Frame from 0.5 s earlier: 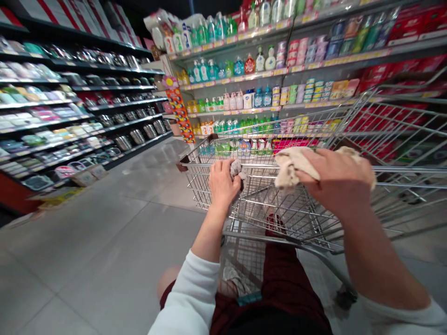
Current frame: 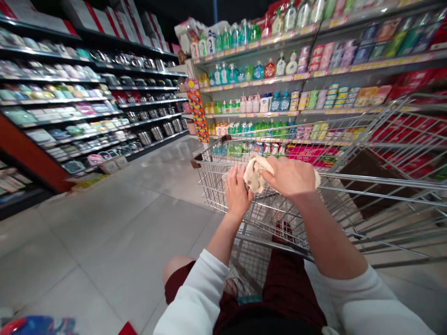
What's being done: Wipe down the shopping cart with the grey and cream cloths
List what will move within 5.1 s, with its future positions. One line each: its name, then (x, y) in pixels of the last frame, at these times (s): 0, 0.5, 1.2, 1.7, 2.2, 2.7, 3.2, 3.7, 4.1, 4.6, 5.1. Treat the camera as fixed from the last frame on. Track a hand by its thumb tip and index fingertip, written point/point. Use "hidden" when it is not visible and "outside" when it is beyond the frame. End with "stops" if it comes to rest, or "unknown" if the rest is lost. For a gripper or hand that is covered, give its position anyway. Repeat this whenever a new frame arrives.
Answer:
grey cloth: (233, 178) (237, 181) (226, 185) (227, 189) (222, 178) (232, 174) (216, 170) (215, 188) (204, 178) (193, 165) (200, 152)
left hand: (249, 187)/(245, 168) (239, 187)/(235, 170) (227, 193)/(227, 177) (232, 191)/(221, 185) (224, 179)/(217, 173) (238, 183)/(232, 167) (224, 183)/(218, 167) (218, 196)/(215, 184) (210, 188)/(205, 175) (197, 176)/(187, 161) (208, 166)/(201, 150)

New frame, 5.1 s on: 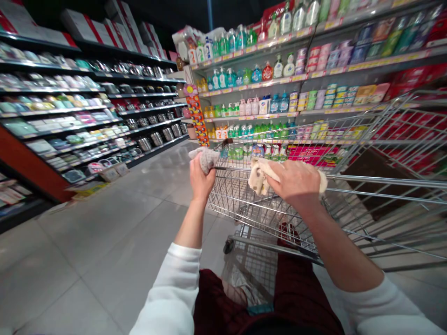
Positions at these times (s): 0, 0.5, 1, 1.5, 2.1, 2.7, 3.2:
grey cloth: (205, 157) (231, 160) (231, 159) (230, 160) (227, 159) stops
cream cloth: (265, 176) (256, 194) (262, 209) (268, 200) (296, 194) (326, 184) (323, 210)
left hand: (213, 171)/(205, 156) (236, 163)/(230, 159) (235, 164)/(230, 159) (233, 164)/(228, 159) (232, 164)/(225, 159) stops
right hand: (270, 176)/(274, 167) (260, 198)/(250, 190) (254, 211)/(245, 207) (267, 206)/(255, 199) (304, 206)/(290, 195) (335, 200)/(328, 186) (338, 220)/(328, 211)

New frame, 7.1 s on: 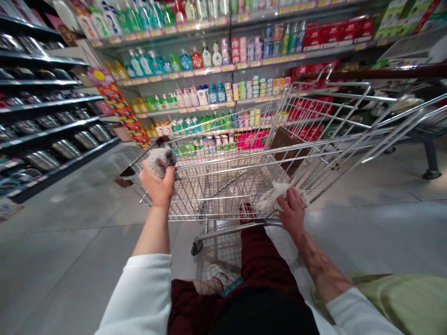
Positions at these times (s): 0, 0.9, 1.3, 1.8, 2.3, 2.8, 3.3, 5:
cream cloth: (279, 197) (245, 206) (243, 221) (276, 201) (259, 189) (236, 204) (218, 203) hidden
right hand: (286, 207)/(279, 198) (256, 211)/(246, 207) (250, 222)/(243, 220) (280, 201)/(282, 193) (257, 199)/(250, 189) (231, 216)/(222, 214) (216, 214)/(204, 211) unknown

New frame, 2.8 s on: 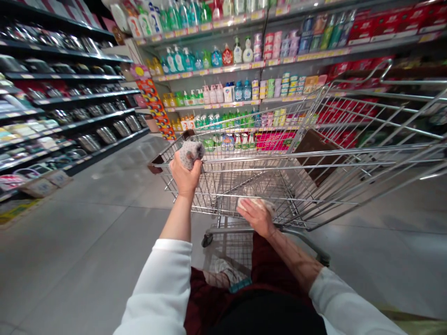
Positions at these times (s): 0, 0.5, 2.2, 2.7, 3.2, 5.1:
cream cloth: (254, 204) (237, 200) hidden hidden (252, 220) (333, 156)
right hand: (248, 214)/(239, 211) (234, 210)/(223, 205) unknown

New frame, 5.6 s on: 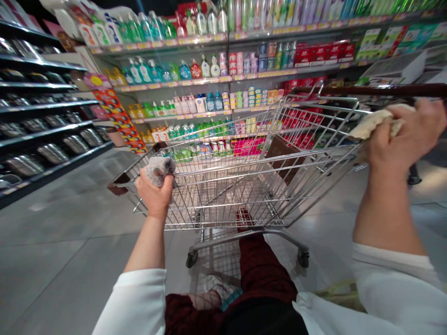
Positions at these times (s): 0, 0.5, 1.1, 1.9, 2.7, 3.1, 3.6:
cream cloth: (318, 162) (341, 164) (335, 159) (282, 185) (253, 200) (237, 172) (224, 202)

